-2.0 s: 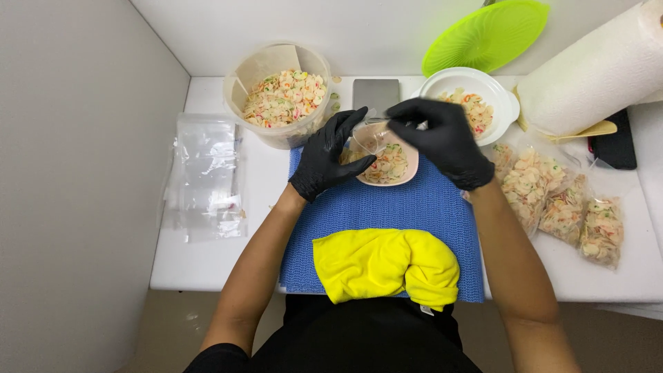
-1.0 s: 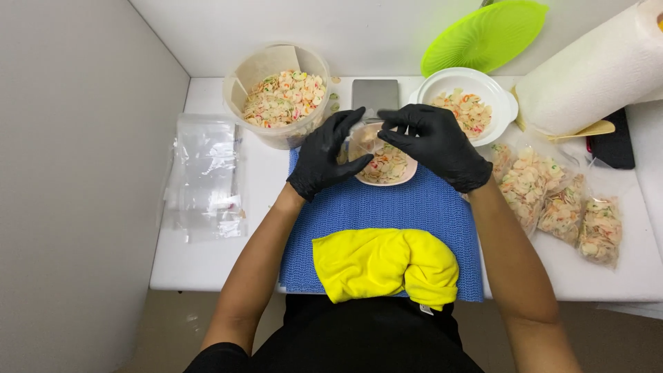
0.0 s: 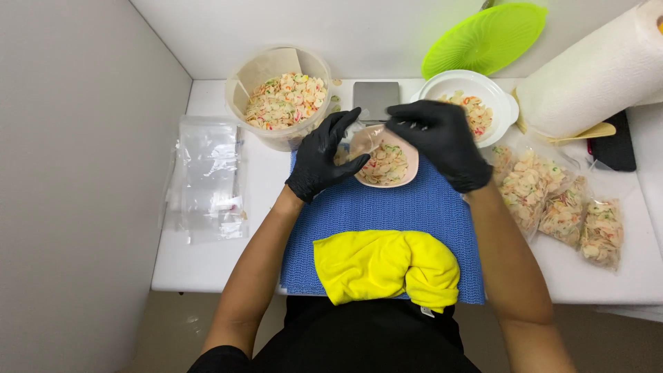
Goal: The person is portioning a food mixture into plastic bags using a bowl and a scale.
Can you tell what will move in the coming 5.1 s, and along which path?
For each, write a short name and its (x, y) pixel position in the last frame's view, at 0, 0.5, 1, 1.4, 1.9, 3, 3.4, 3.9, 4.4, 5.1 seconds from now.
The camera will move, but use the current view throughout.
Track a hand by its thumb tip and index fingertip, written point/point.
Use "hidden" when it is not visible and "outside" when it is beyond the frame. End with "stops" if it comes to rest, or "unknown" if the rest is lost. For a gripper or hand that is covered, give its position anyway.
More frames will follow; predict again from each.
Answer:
right hand: (388, 129)/(388, 113) (385, 165)/(382, 155) (398, 125)/(397, 117) (370, 167)/(375, 161) (384, 133)/(386, 122) (383, 169)/(379, 155) (384, 163)/(387, 156) (398, 120)/(402, 114) (370, 163)/(372, 157) (384, 175)/(387, 164)

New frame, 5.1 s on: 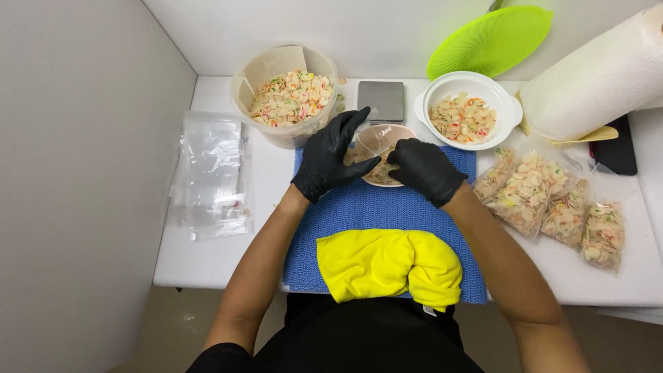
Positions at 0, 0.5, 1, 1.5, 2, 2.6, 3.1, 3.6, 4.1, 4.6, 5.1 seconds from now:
right hand: (387, 175)/(390, 164) (402, 125)/(404, 115) (371, 166)/(373, 159) (394, 154)/(396, 149) (397, 149)/(390, 135) (382, 166)/(380, 154) (391, 146)/(398, 141) (391, 167)/(396, 156) (393, 157)/(389, 142) (398, 153)/(396, 143) (392, 159)/(390, 149)

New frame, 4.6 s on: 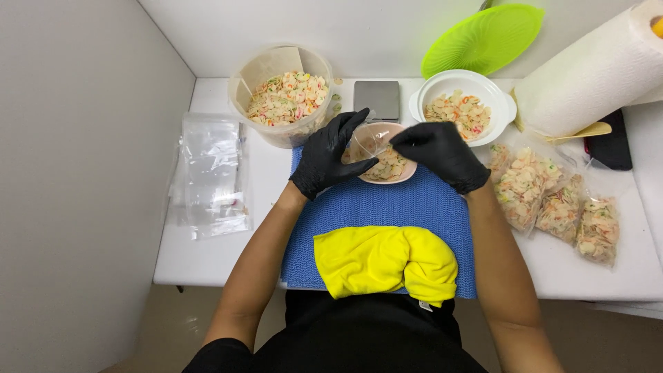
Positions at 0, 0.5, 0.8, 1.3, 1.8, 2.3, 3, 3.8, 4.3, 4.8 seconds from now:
right hand: (393, 148)/(391, 138) (388, 155)/(386, 145) (386, 157)/(392, 151) (402, 122)/(397, 114) (383, 161)/(387, 154) (397, 146)/(395, 136) (379, 141)/(384, 133) (393, 141)/(394, 130) (390, 168)/(396, 160) (395, 131)/(398, 118)

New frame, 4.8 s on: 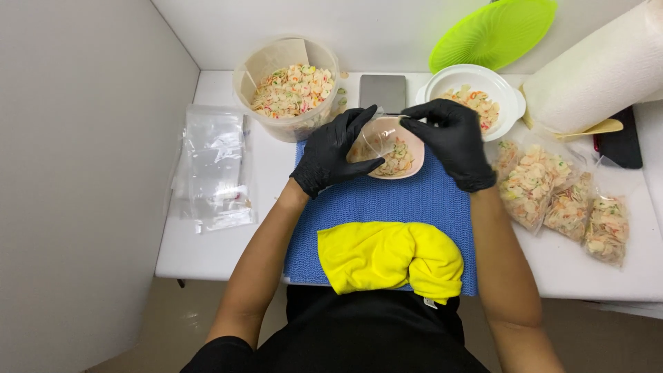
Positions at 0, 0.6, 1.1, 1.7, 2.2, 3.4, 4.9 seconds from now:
small clear plastic bag partly filled with crackers: (367, 143) (325, 139) (361, 143) (367, 143) (363, 143) (357, 140) (366, 142)
left hand: (381, 161)/(375, 106) (321, 132)/(320, 88) (381, 162)/(370, 103) (385, 160)/(375, 104) (381, 161)/(372, 103) (379, 151)/(365, 96) (382, 158)/(374, 106)
right hand: (402, 124)/(405, 111) (382, 163)/(384, 149) (391, 152)/(390, 146) (401, 118)/(404, 108) (358, 163)/(367, 152) (384, 151)/(384, 146) (410, 117)/(413, 107)

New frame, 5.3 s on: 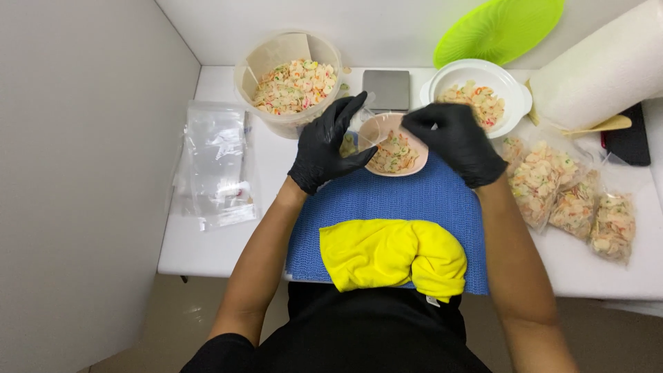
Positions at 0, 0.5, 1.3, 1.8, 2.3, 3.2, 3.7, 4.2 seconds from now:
right hand: (403, 124)/(403, 118) (393, 149)/(397, 143) (386, 120)/(388, 115) (394, 166)/(392, 147) (388, 146)/(388, 142) (398, 131)/(397, 118) (397, 138)/(394, 130) (392, 148)/(396, 141)

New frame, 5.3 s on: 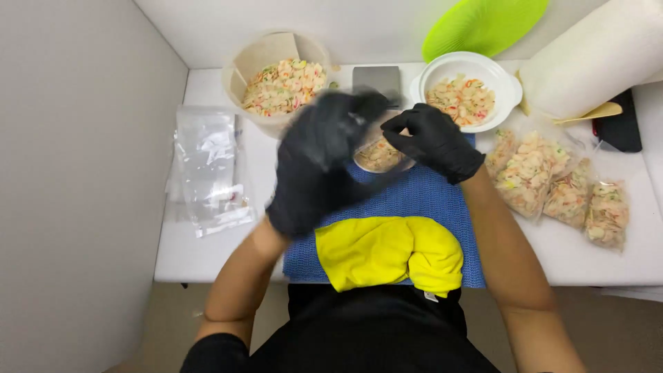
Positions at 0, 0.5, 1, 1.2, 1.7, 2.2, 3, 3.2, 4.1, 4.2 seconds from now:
small clear plastic bag partly filled with crackers: (357, 140) (354, 133) (354, 136) (356, 140) (356, 142) (358, 141) (362, 142) (359, 142) (333, 137) (318, 141)
left hand: (411, 179)/(378, 108) (372, 149)/(346, 92) (373, 155)/(353, 98) (373, 160)/(358, 101) (376, 159)/(361, 102) (376, 159)/(363, 102) (379, 163)/(368, 105) (375, 160)/(364, 102) (355, 145)/(340, 94) (317, 130)/(304, 90)
right hand: (381, 135)/(385, 133) (379, 156)/(383, 148) (397, 116)/(401, 110) (394, 114)/(393, 105) (391, 153)/(394, 150) (388, 118)/(385, 103) (396, 118)/(399, 108) (401, 110)/(403, 103) (403, 106)/(405, 96) (394, 120)/(396, 111)

